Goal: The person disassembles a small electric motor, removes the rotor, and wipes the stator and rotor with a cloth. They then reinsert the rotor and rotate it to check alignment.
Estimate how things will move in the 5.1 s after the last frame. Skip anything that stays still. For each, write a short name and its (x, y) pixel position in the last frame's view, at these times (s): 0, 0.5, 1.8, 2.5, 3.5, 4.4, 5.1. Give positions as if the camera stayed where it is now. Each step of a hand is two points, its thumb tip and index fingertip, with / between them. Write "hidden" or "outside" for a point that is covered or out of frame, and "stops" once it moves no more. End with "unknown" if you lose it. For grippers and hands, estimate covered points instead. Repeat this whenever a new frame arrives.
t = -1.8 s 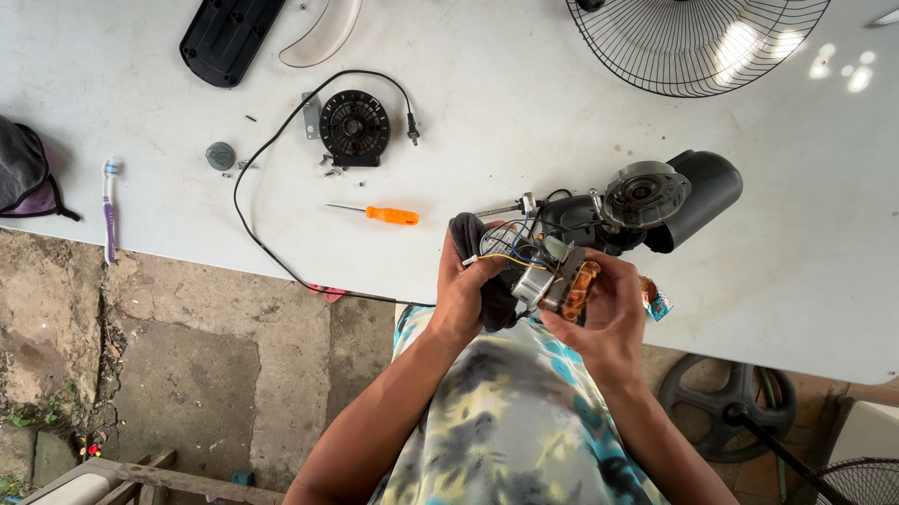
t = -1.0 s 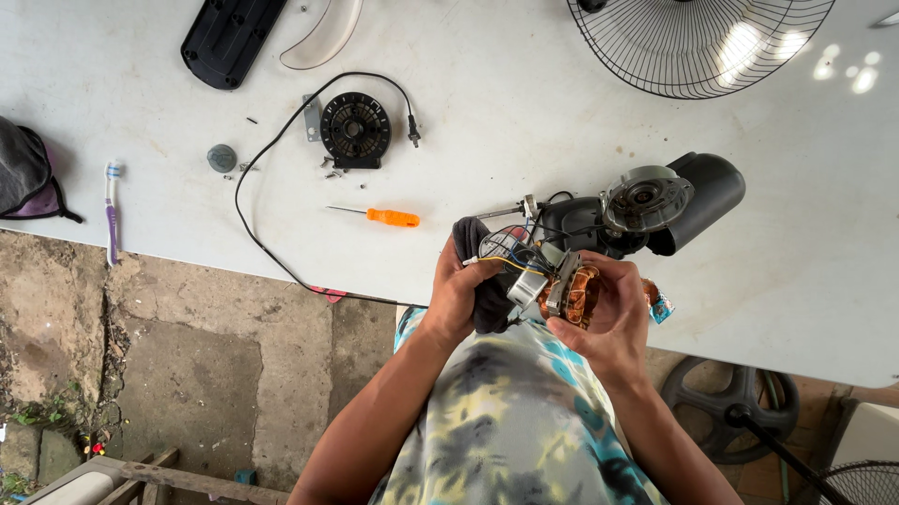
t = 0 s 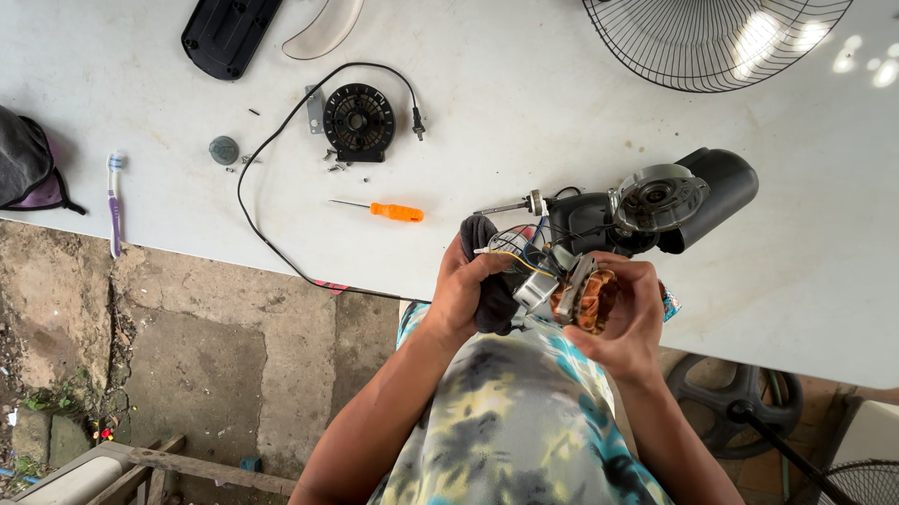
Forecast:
dark grey wiping cloth: (492, 288) (490, 283) (490, 288) (498, 289) (478, 238) (489, 279) (503, 315)
copper-wound motor stator: (584, 295) (588, 288) (583, 306) (587, 299) (573, 303) (581, 211) (553, 199)
left hand: (506, 261)/(514, 228) (506, 258)/(505, 227) (507, 265)/(507, 230) (525, 272)/(501, 231) (496, 248)/(492, 234) (495, 245)/(493, 224) (484, 240)/(520, 248)
right hand: (569, 330)/(604, 272) (587, 312)/(597, 258) (572, 340)/(602, 281) (557, 324)/(594, 263) (546, 327)/(580, 266) (559, 238)/(556, 197) (530, 202)/(516, 193)

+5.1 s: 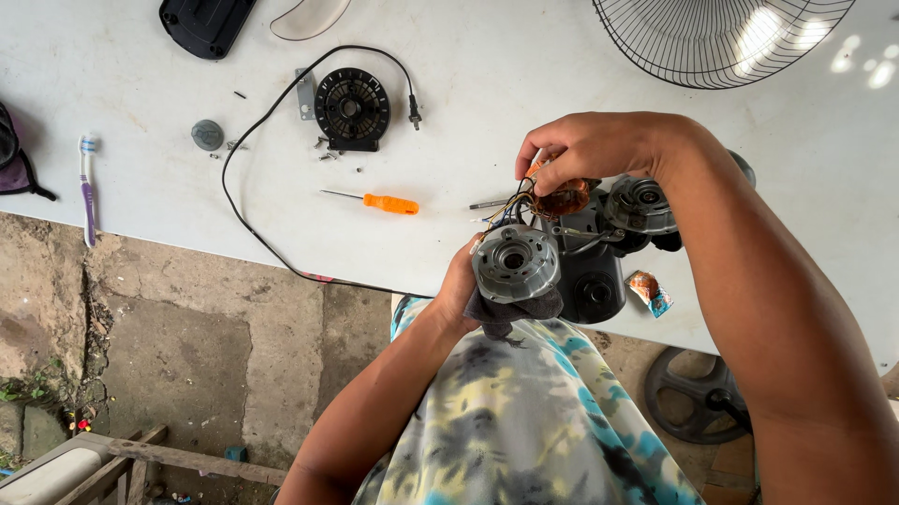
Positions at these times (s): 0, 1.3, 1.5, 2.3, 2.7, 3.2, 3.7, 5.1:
dark grey wiping cloth: (506, 307) (505, 273) (494, 260) (474, 237) (499, 246) (510, 238) (510, 251) (502, 230)
copper-wound motor stator: (560, 189) (579, 181) stops
round silver motor end cap: (515, 262) (546, 244) (537, 236) (544, 216) (538, 218) (538, 218) (543, 212) (548, 223)
left hand: (487, 231)/(523, 239) (527, 204)/(545, 193) (517, 201)/(531, 191) (476, 228)/(475, 215) (506, 275)/(510, 254) (530, 266)/(524, 244) (537, 291)/(537, 274) (528, 257)/(526, 232)
right hand: (537, 193)/(521, 183) (611, 238)/(571, 223) (596, 229)/(555, 218) (589, 223)/(559, 206) (579, 231)/(563, 209) (566, 243)/(563, 214) (576, 236)/(569, 213) (583, 243)/(561, 210)

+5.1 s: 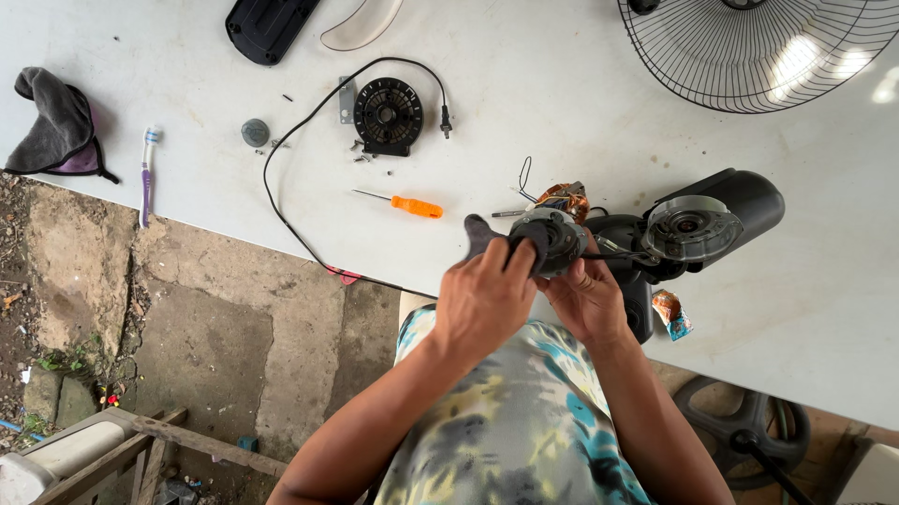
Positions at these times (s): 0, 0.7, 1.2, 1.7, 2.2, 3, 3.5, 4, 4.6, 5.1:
dark grey wiping cloth: (503, 241) (508, 246) (550, 253) (536, 251) (460, 234) (485, 260) (471, 251) (458, 268) stops
round silver motor end cap: (549, 238) (542, 241) (537, 245) (538, 244) (550, 241) (559, 226) (554, 227) (543, 230) (538, 257) (536, 253)
left hand: (526, 270)/(526, 245) (516, 278)/(514, 262) (529, 289)/(537, 264) (535, 294)/(538, 269) (484, 280)/(493, 260) (482, 292)/(487, 277) (510, 272)/(492, 269) (456, 254)/(447, 216) (526, 287)/(521, 227) (529, 287)/(517, 223)
right hand: (581, 260)/(563, 228) (576, 264)/(564, 227) (565, 274)/(562, 233) (569, 269)/(565, 229) (583, 269)/(576, 227) (593, 250)/(580, 214) (586, 253)/(574, 222) (575, 251)/(564, 230) (579, 268)/(550, 265) (592, 304)/(590, 281)

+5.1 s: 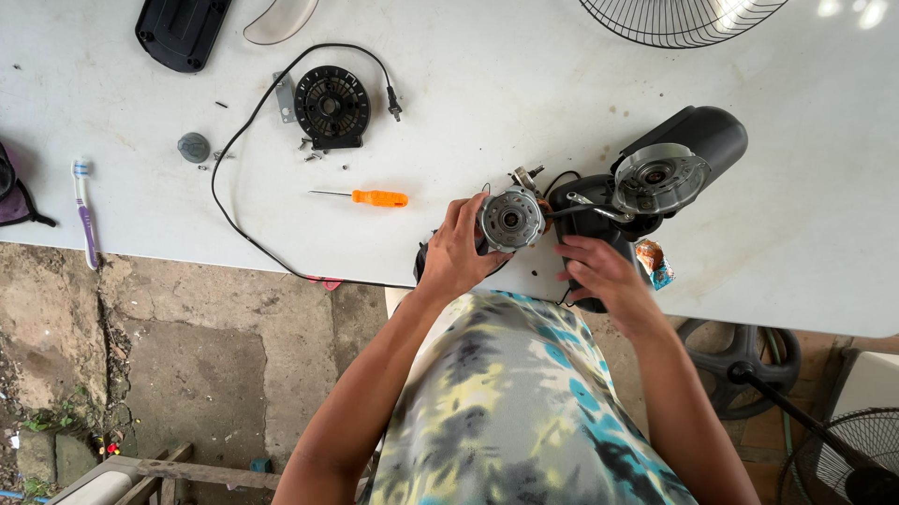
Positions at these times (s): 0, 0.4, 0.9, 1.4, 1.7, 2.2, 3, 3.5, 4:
round silver motor end cap: (510, 220) (501, 206) (514, 208) (515, 204) (515, 206) (514, 208) (512, 208) (507, 206) (510, 200)
small orange and blue sachet: (653, 262) (657, 262) (665, 261) (572, 272) (561, 262) (565, 265) (564, 266) (572, 248) (578, 237)
left hand: (508, 256)/(485, 193) (507, 248)/(473, 182) (522, 246)/(485, 190) (504, 215)/(488, 185) (510, 213)/(489, 191) (513, 213)/(487, 193) (503, 189)/(487, 198) (485, 181)/(482, 197) (531, 227)/(522, 203)
right hand: (574, 261)/(569, 238) (654, 270)/(681, 252) (656, 265)/(678, 256) (578, 283)/(570, 272) (563, 272)/(555, 259) (564, 274)/(558, 259) (563, 275)/(558, 260) (575, 253)/(567, 251) (576, 239)/(569, 231)

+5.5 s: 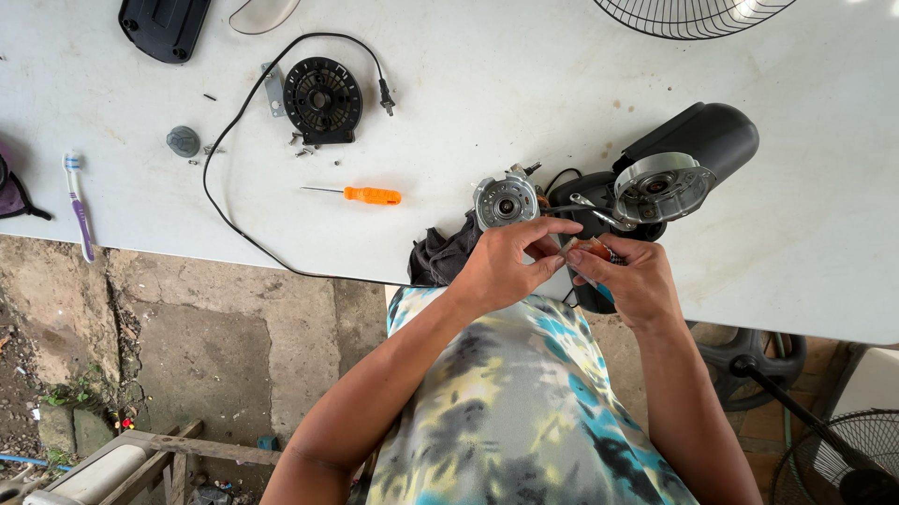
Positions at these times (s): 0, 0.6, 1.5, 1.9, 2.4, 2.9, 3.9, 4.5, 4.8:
left hand: (561, 262)/(575, 228) (562, 266)/(578, 241) (570, 274)/(584, 247) (477, 224)/(503, 204) (474, 218)/(502, 206) (472, 223)/(491, 202) (477, 220)/(497, 202) (472, 218)/(496, 198) (471, 226)/(496, 205)

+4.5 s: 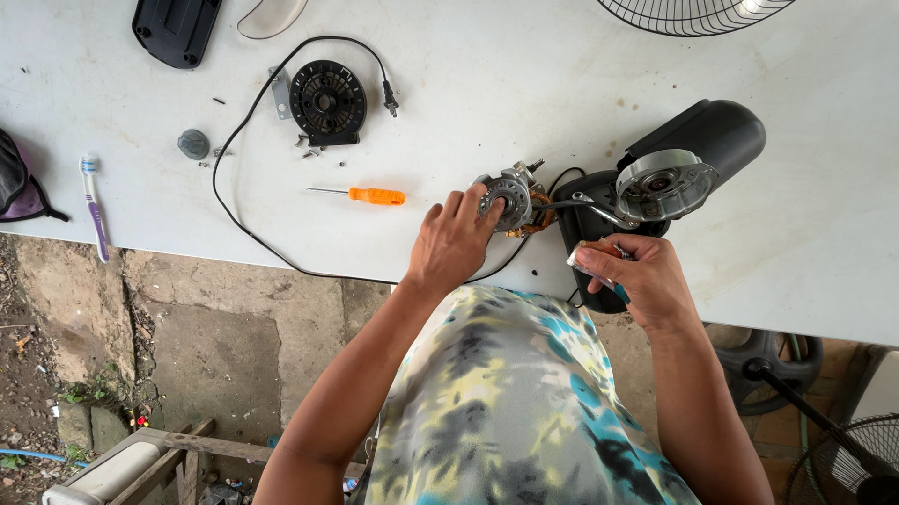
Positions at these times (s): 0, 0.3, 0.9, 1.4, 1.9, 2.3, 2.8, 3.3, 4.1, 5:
copper-wound motor stator: (535, 213) (535, 213) (535, 213) (535, 213) (535, 213) (535, 213) (535, 213) (535, 213) (523, 216) (494, 176)
round silver motor end cap: (503, 203) (502, 206) (501, 205) (500, 205) (499, 202) (499, 202) (499, 202) (499, 202) (503, 193) (543, 198)
small orange and blue sachet: (596, 258) (596, 258) (596, 258) (597, 258) (583, 267) (674, 266) (678, 237) stops
left hand: (476, 220)/(499, 200) (475, 227)/(500, 206) (478, 227)/(500, 208) (476, 230)/(491, 205) (445, 219)/(454, 197) (426, 247)/(432, 232) (450, 265)/(443, 255) (454, 258)/(439, 259) (501, 229)/(483, 170) (519, 253)/(481, 199)
right hand: (582, 253)/(580, 254) (583, 252)/(581, 254) (583, 252)/(581, 254) (584, 253)/(582, 255) (572, 259)/(568, 262) (662, 264)/(675, 246) (680, 244)/(690, 241) (520, 248)/(558, 209) (517, 236)/(542, 191) (515, 223)/(566, 181)

